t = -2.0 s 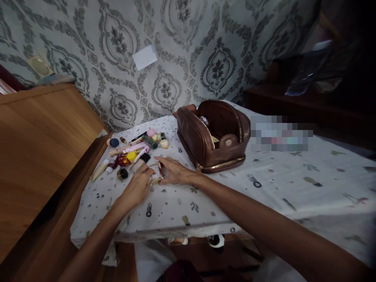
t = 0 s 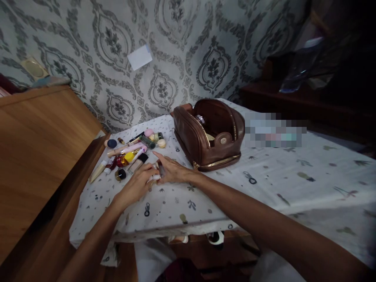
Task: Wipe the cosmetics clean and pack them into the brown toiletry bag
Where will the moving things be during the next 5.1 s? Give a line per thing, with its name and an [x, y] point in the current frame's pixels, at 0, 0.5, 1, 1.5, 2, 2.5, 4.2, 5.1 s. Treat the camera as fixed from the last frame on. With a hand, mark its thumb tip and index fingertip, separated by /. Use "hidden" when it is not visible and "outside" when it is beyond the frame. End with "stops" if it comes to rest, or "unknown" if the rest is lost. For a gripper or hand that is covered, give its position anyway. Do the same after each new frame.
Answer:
square gold compact with glittery lid: [156, 172] [150, 174] [157, 172] [150, 173] [148, 173] [150, 175] [148, 169] [152, 170]
white wipe: [155, 178] [138, 177] [156, 167] [137, 182] [135, 179] [136, 179] hidden [139, 169]
left hand: [154, 177]/[161, 178] [140, 172]/[143, 169] [156, 168]/[161, 168] [140, 181]/[144, 174] [139, 178]/[141, 171] [139, 177]/[142, 171] unknown
right hand: [157, 185]/[152, 151] [158, 185]/[151, 153] [157, 185]/[153, 150] [158, 183]/[151, 157] [158, 183]/[151, 162] [158, 184]/[150, 165] [152, 177]/[153, 176] [154, 174]/[154, 175]

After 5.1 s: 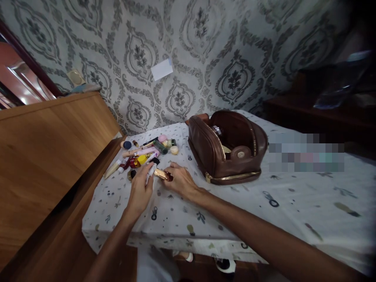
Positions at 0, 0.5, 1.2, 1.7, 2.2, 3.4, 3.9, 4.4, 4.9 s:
square gold compact with glittery lid: [163, 175] [162, 181] [163, 184] [166, 187] [160, 181] [167, 187] [161, 181] stops
white wipe: [151, 172] [150, 177] [152, 181] [163, 185] [145, 178] [162, 184] [145, 180] [169, 185] [150, 175]
left hand: [152, 175]/[155, 163] [153, 175]/[155, 169] [152, 181]/[157, 171] [166, 185]/[167, 175] [149, 175]/[151, 167] [163, 182]/[167, 172] [149, 175]/[152, 169] [170, 188]/[171, 171] [152, 175]/[155, 164]
right hand: [165, 179]/[165, 180] [158, 182]/[163, 184] [165, 195]/[166, 189] [166, 191]/[164, 188] [159, 183]/[158, 183] [163, 193]/[164, 191] [160, 184]/[159, 181] [166, 190]/[164, 188] [161, 186]/[159, 177]

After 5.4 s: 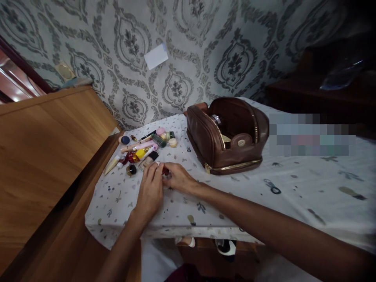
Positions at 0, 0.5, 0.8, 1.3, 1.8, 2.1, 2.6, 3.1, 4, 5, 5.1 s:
square gold compact with glittery lid: [165, 172] [163, 168] [159, 166] [163, 173] [170, 174] [163, 174] [161, 174] [161, 174] [162, 174] [154, 180] [160, 177]
white wipe: [155, 168] [162, 166] [172, 177] [150, 183] [149, 180] [149, 179] [148, 176] [157, 182] hidden [137, 190] [142, 191]
left hand: [159, 176]/[165, 162] [158, 177]/[168, 168] [166, 183]/[178, 182] [152, 174]/[155, 170] [168, 171]/[175, 172] [158, 164]/[164, 164] [151, 173]/[156, 171] [152, 186]/[162, 182] [153, 182]/[161, 180] [137, 173]/[142, 167] [141, 172]/[146, 165]
right hand: [162, 179]/[160, 175] [166, 162]/[159, 157] [169, 152]/[164, 157] [165, 183]/[163, 163] [168, 185]/[169, 172] [166, 186]/[168, 173] [166, 186]/[168, 174] [167, 188]/[168, 174] [166, 187]/[168, 173] [157, 181]/[154, 183] [166, 170]/[158, 183]

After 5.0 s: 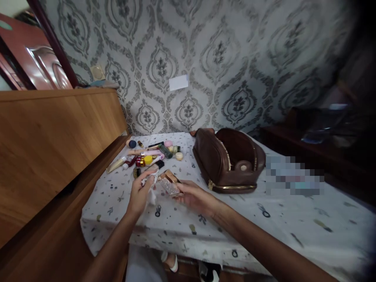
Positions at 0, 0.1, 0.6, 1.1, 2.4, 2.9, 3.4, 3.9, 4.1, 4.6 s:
square gold compact with glittery lid: [169, 184] [175, 182] [197, 185] [249, 138] [227, 147] [226, 146] hidden hidden hidden hidden
white wipe: [151, 190] [155, 192] [174, 185] [178, 166] [173, 181] [174, 180] [172, 181] [175, 173] [169, 169] [166, 173]
left hand: [155, 174]/[157, 171] [160, 174]/[160, 169] [186, 172]/[179, 164] [188, 156]/[179, 152] [180, 174]/[178, 174] [181, 173]/[178, 173] [182, 173]/[178, 173] [183, 173]/[178, 171] [177, 167]/[172, 166] [174, 171]/[169, 171]
right hand: [175, 184]/[167, 187] [182, 177]/[171, 188] [206, 187]/[199, 187] [257, 140]/[251, 135] [225, 151]/[227, 147] [225, 152]/[226, 148] [231, 150]/[228, 148] [180, 191]/[180, 188] [168, 187]/[167, 184] [166, 190]/[164, 189]

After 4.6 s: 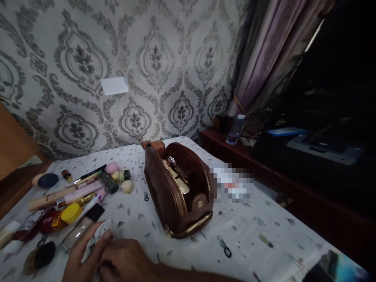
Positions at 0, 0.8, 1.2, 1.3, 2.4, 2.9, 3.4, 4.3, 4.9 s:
white wipe: [98, 237] [99, 241] [49, 228] [22, 221] [25, 223] hidden hidden hidden hidden
peach cosmetic tube: [50, 199] [50, 199] [50, 199] [50, 199] [50, 199] [50, 199] [59, 192] [62, 188] [54, 191]
left hand: [109, 233]/[106, 225] [104, 236]/[111, 227] [53, 225]/[64, 213] [30, 214]/[39, 205] [15, 228]/[31, 205] unknown
right hand: [98, 274]/[95, 271] [113, 228]/[110, 246] [122, 219]/[119, 230] [122, 219]/[119, 230] [118, 235]/[111, 243] [120, 229]/[114, 236] [121, 226]/[115, 235] stops

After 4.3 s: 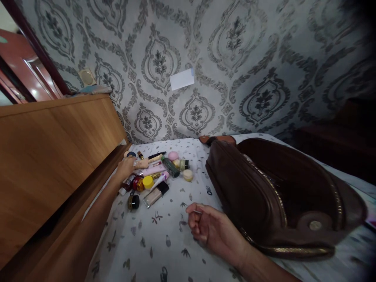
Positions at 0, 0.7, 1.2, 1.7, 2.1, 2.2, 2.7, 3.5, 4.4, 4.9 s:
white wipe: hidden hidden hidden hidden hidden [148, 220] [155, 211] [136, 208] [117, 201] [98, 229]
pink tube with silver cap: [153, 170] [153, 168] [154, 168] [146, 173] [174, 199] [180, 205] [181, 206] [176, 205] [176, 205] [183, 188]
dark red bottle with white cap: [127, 184] [127, 184] [127, 184] [127, 184] [127, 184] [127, 184] [127, 184] [127, 184] [125, 185] [119, 214]
left hand: [137, 165]/[138, 161] [147, 173]/[147, 169] [145, 172]/[146, 168] [137, 170]/[134, 169] unknown
right hand: [195, 207]/[189, 212] [195, 207]/[190, 213] [195, 209]/[189, 214] [198, 212]/[187, 213] [189, 220]/[191, 194] [190, 215]/[190, 194] [194, 214]/[187, 200] [191, 221]/[183, 215] [189, 222]/[182, 212] [191, 219]/[186, 204]

